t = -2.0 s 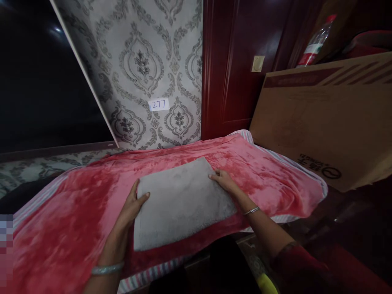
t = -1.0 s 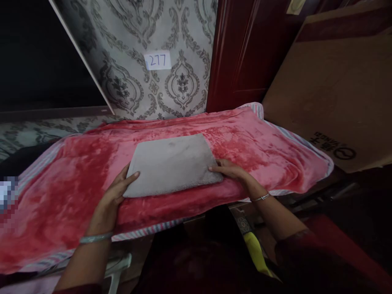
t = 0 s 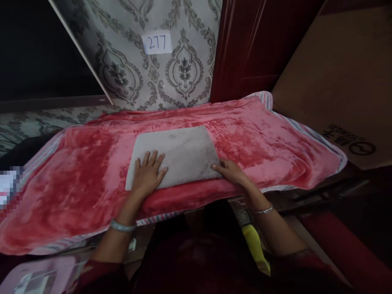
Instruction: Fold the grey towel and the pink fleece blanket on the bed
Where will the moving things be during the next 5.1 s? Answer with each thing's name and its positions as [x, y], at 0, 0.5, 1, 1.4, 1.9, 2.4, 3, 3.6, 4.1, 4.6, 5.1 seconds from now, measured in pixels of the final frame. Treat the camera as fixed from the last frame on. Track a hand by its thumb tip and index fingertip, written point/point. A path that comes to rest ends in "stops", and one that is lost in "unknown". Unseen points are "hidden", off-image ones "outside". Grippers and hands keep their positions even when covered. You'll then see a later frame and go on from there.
left hand: [165, 167]/[163, 155] [194, 182]/[198, 165] [171, 178]/[180, 166] [129, 190]/[137, 172] [126, 177]/[130, 161] [142, 163]/[138, 153] [133, 159]/[124, 149] [167, 143]/[164, 136] [145, 140]/[142, 137] [189, 163]/[186, 150] [188, 161]/[182, 148]
right hand: [211, 166]/[210, 167] [211, 166]/[211, 168] [212, 166]/[213, 170] [212, 167]/[213, 170] [211, 165]/[216, 171] [211, 163]/[216, 170] [223, 154]/[223, 158] [189, 141]/[194, 132] [190, 140]/[194, 132] [190, 139]/[195, 132] [191, 145]/[194, 136]

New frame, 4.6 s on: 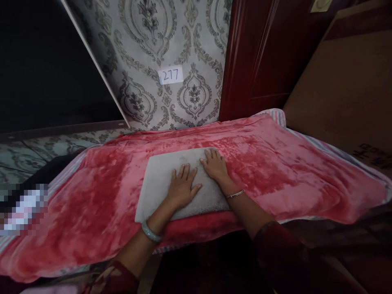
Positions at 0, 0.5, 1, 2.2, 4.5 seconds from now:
left hand: [200, 185]/[197, 170] [199, 183]/[193, 168] [169, 190]/[164, 177] [151, 203]/[151, 190] [149, 164]/[145, 158]
right hand: [201, 159]/[205, 151] [202, 165]/[205, 155] [204, 179]/[205, 167] [219, 173]/[212, 163] [207, 156]/[215, 147]

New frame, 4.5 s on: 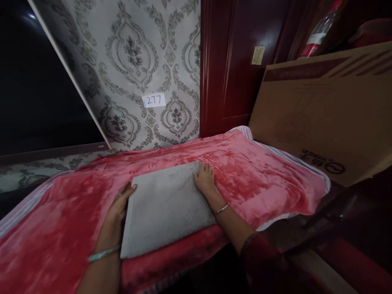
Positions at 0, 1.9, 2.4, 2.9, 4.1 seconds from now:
grey folded towel: [168, 206] [168, 202] [173, 205] [176, 208] [175, 194]
left hand: [136, 187]/[130, 181] [133, 189]/[115, 177] [134, 204]/[107, 196] [141, 225]/[120, 217] [158, 218]/[157, 204]
right hand: [194, 172]/[200, 163] [202, 171]/[200, 168] [200, 163]/[200, 162] [201, 174]/[203, 173] [220, 181]/[216, 184]

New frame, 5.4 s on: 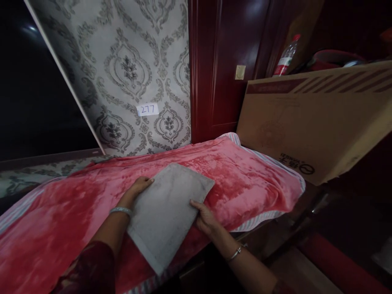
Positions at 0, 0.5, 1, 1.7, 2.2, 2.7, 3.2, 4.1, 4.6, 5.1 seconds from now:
grey folded towel: [168, 210] [166, 194] [173, 201] stops
left hand: [156, 183]/[150, 184] [142, 176]/[136, 177] unknown
right hand: [189, 203]/[187, 199] [195, 180]/[193, 177] [196, 187]/[193, 183] [195, 189]/[193, 185] [201, 180]/[199, 173] [175, 185]/[170, 177] unknown

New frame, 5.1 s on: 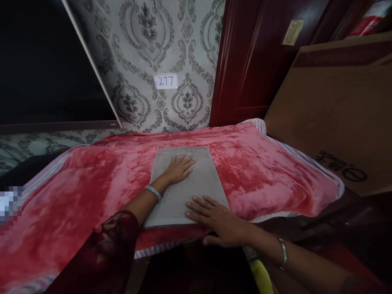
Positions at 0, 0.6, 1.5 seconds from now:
left hand: [191, 170]/[195, 161] [181, 209]/[187, 189] [145, 206]/[147, 199]
right hand: [201, 245]/[185, 213] [173, 172]/[169, 163] [219, 173]/[219, 166]

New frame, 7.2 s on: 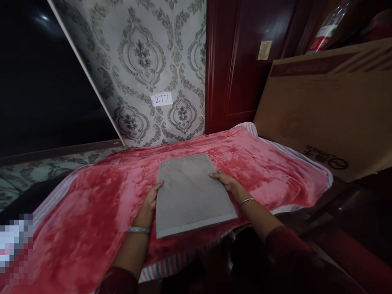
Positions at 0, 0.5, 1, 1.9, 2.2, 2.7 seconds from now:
left hand: [166, 182]/[172, 182] [161, 184]/[159, 178] [189, 204]/[187, 188] [160, 204]/[169, 196] [175, 171]/[178, 164] [176, 171]/[178, 165]
right hand: [208, 177]/[207, 173] [211, 173]/[209, 165] [171, 174]/[168, 167] [170, 224]/[158, 211] [168, 223]/[158, 208] [175, 256]/[155, 240]

